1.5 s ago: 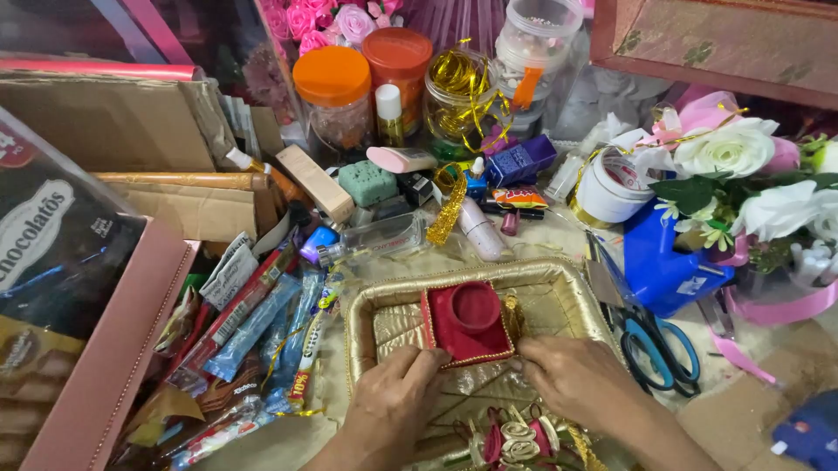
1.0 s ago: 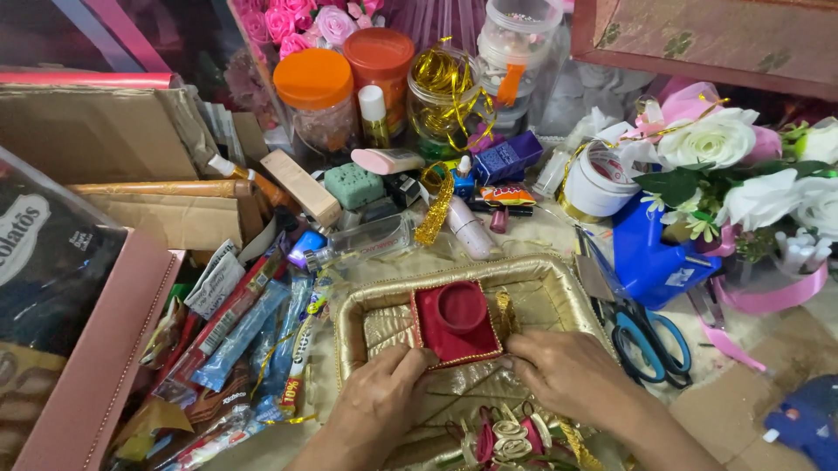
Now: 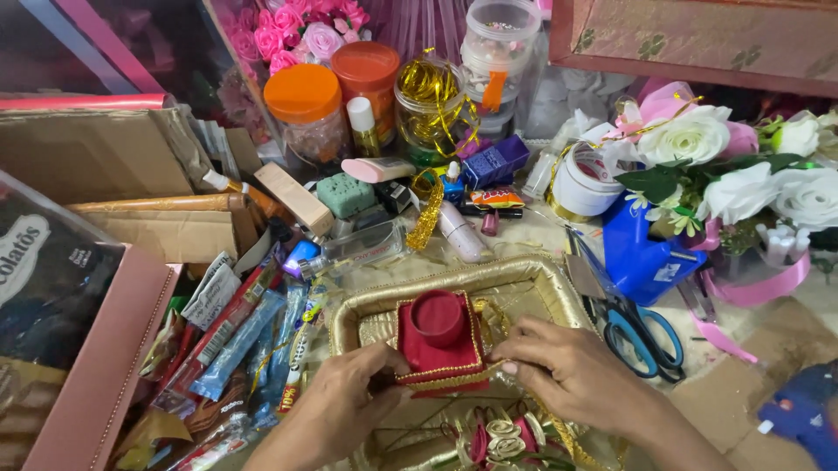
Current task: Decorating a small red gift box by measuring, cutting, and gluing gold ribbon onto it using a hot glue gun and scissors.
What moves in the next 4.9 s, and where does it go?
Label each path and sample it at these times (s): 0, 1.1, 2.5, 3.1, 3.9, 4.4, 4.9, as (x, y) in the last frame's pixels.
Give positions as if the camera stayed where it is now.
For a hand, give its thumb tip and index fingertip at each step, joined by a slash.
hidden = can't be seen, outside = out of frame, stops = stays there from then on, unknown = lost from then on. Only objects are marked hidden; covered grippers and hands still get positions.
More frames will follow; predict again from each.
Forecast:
small red gift box: (440, 340) (462, 405) (442, 327) (452, 335) stops
long gold ribbon: (504, 366) (536, 386) (498, 434) outside (504, 439) (509, 420) (516, 399)
left hand: (406, 394)/(407, 376) (414, 451)/(409, 437) (411, 380)/(405, 369) (467, 447)/(460, 407) (439, 450)/outside (429, 438)/(435, 453) (425, 417)/(430, 421)
right hand: (513, 368)/(490, 355) (522, 372)/(518, 371) outside outside (594, 431)/(559, 412) (602, 413)/(579, 386) (600, 389)/(586, 366)

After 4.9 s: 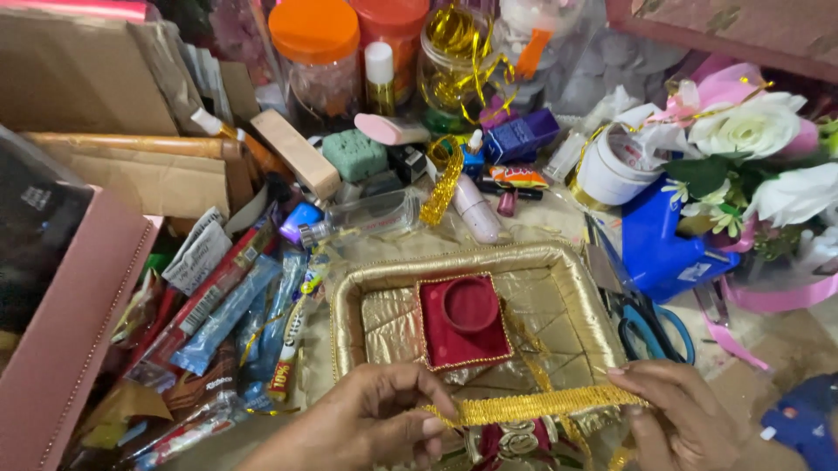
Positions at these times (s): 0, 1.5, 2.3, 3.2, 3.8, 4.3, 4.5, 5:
long gold ribbon: (543, 403) (594, 351) (615, 298) (594, 321) (543, 263) (566, 416) (549, 423) (596, 428)
left hand: (445, 418)/(449, 422) (454, 430)/(487, 417) (526, 400)/(532, 361) (618, 348)/(553, 367) (464, 270)/(491, 246) (581, 384)/(588, 326) (570, 402)/(610, 395) outside/(516, 457)
right hand: (634, 399)/(617, 372) (657, 329)/(635, 311) (648, 316)/(650, 290) (729, 249)/(737, 206) (607, 288)/(593, 300) (583, 450)/(531, 423) (560, 408)/(581, 414) (657, 404)/(647, 395)

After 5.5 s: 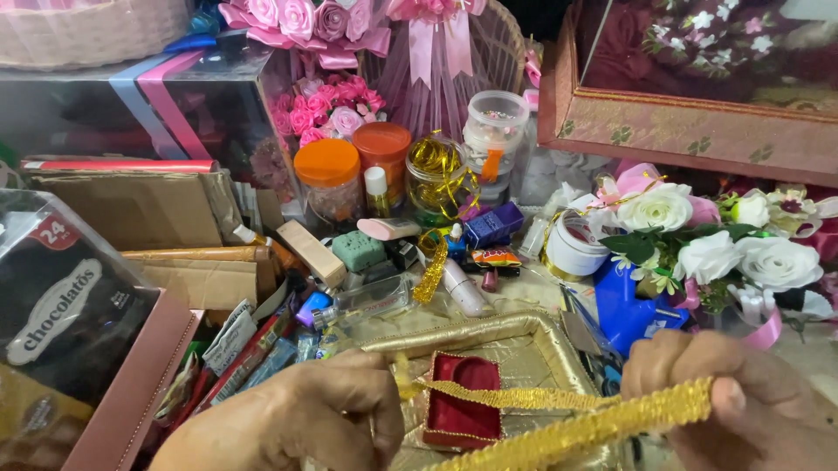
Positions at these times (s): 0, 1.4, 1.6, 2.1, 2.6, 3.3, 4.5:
long gold ribbon: (596, 424) (581, 299) (581, 296) (604, 287) (614, 274) (634, 263) (534, 337)
left hand: outside (416, 357)/(384, 349) (401, 349)/(398, 342) (374, 322)/(372, 319) (374, 300)/(376, 296) (404, 299)/(422, 286) (446, 351)/(462, 314)
right hand: (710, 387)/(681, 409) (738, 260)/(727, 262) (742, 260)/(721, 260) (820, 257)/(786, 270) outside/(826, 249) (806, 258)/(796, 254) (556, 345)/(564, 346)

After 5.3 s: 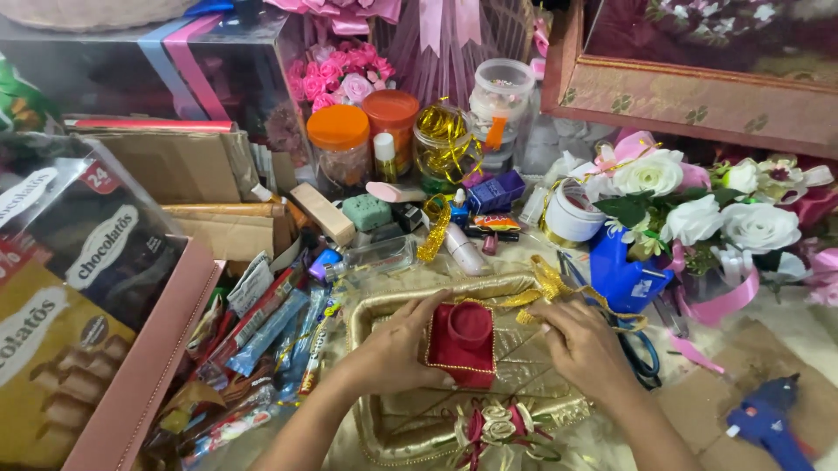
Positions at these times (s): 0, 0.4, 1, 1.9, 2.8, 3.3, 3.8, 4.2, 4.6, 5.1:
small red gift box: (462, 343) (461, 330) (451, 324) (451, 316) (449, 320) (450, 322) (456, 331) stops
long gold ribbon: (553, 287) (551, 283) (538, 276) (529, 270) (532, 275) (536, 278) (546, 279) (550, 276) (548, 275) (545, 282)
left hand: (453, 385)/(452, 288) (453, 337)/(436, 301) (437, 320)/(429, 297) (439, 363)/(432, 289) (433, 343)/(430, 289) (432, 345)/(433, 294) stops
right hand: (551, 330)/(528, 309) (550, 336)/(538, 330) (481, 347)/(474, 345) (442, 350)/(439, 350) (453, 358)/(462, 355) (452, 362)/(464, 359) (499, 355)/(506, 355) (494, 348)/(498, 335) (493, 346)/(497, 354) (498, 342)/(502, 355)

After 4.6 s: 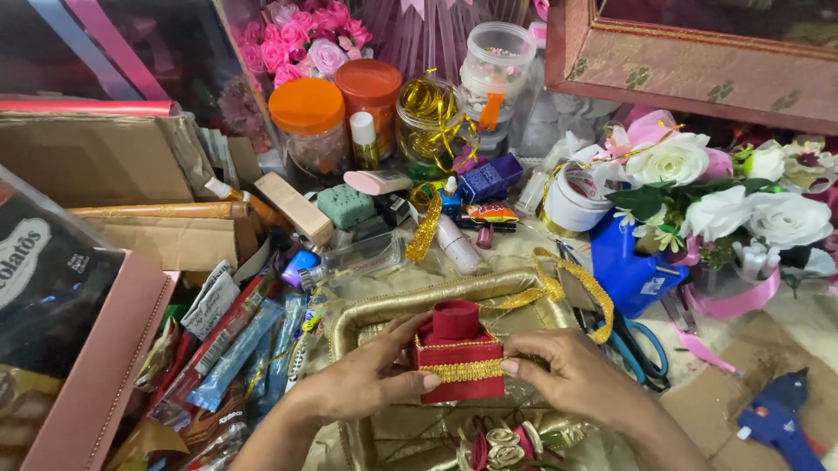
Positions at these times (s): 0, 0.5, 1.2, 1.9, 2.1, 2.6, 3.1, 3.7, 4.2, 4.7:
right hand: (501, 366)/(503, 370) (505, 359)/(509, 371) (506, 362)/(508, 372) (502, 373)/(525, 383) (500, 369)/(531, 379) (500, 371)/(518, 382) (502, 369)/(527, 385) (503, 366)/(529, 381) (502, 358)/(503, 339) (480, 373)/(473, 315)

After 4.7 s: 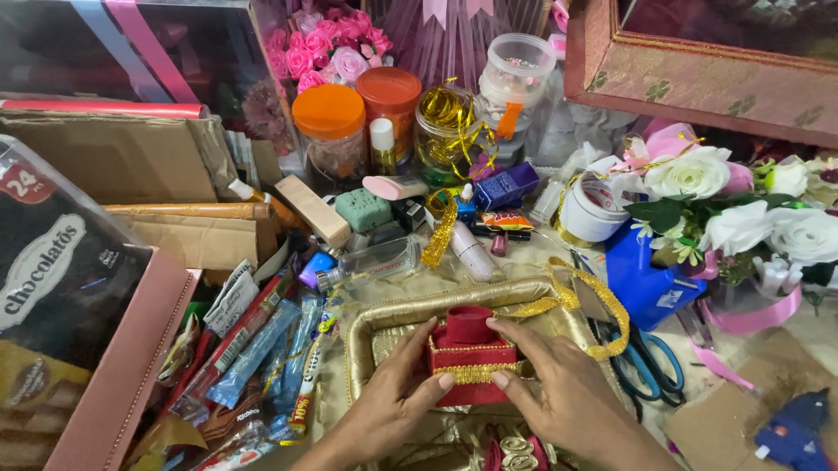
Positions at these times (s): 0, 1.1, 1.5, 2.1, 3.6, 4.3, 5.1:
small red gift box: (473, 357) (484, 400) (485, 403) (489, 401) (464, 351) (470, 354) (472, 352)
left hand: (450, 371)/(436, 318) (438, 423)/(454, 339) (436, 429)/(454, 342) (447, 441)/(461, 341) (443, 375)/(426, 319) (448, 374)/(436, 325) (450, 376)/(434, 325)
right hand: (495, 377)/(488, 320) (552, 390)/(557, 402) (545, 377)/(550, 378) (536, 366)/(524, 362) (530, 368)/(520, 346) (512, 372)/(510, 348) (506, 361)/(498, 326)

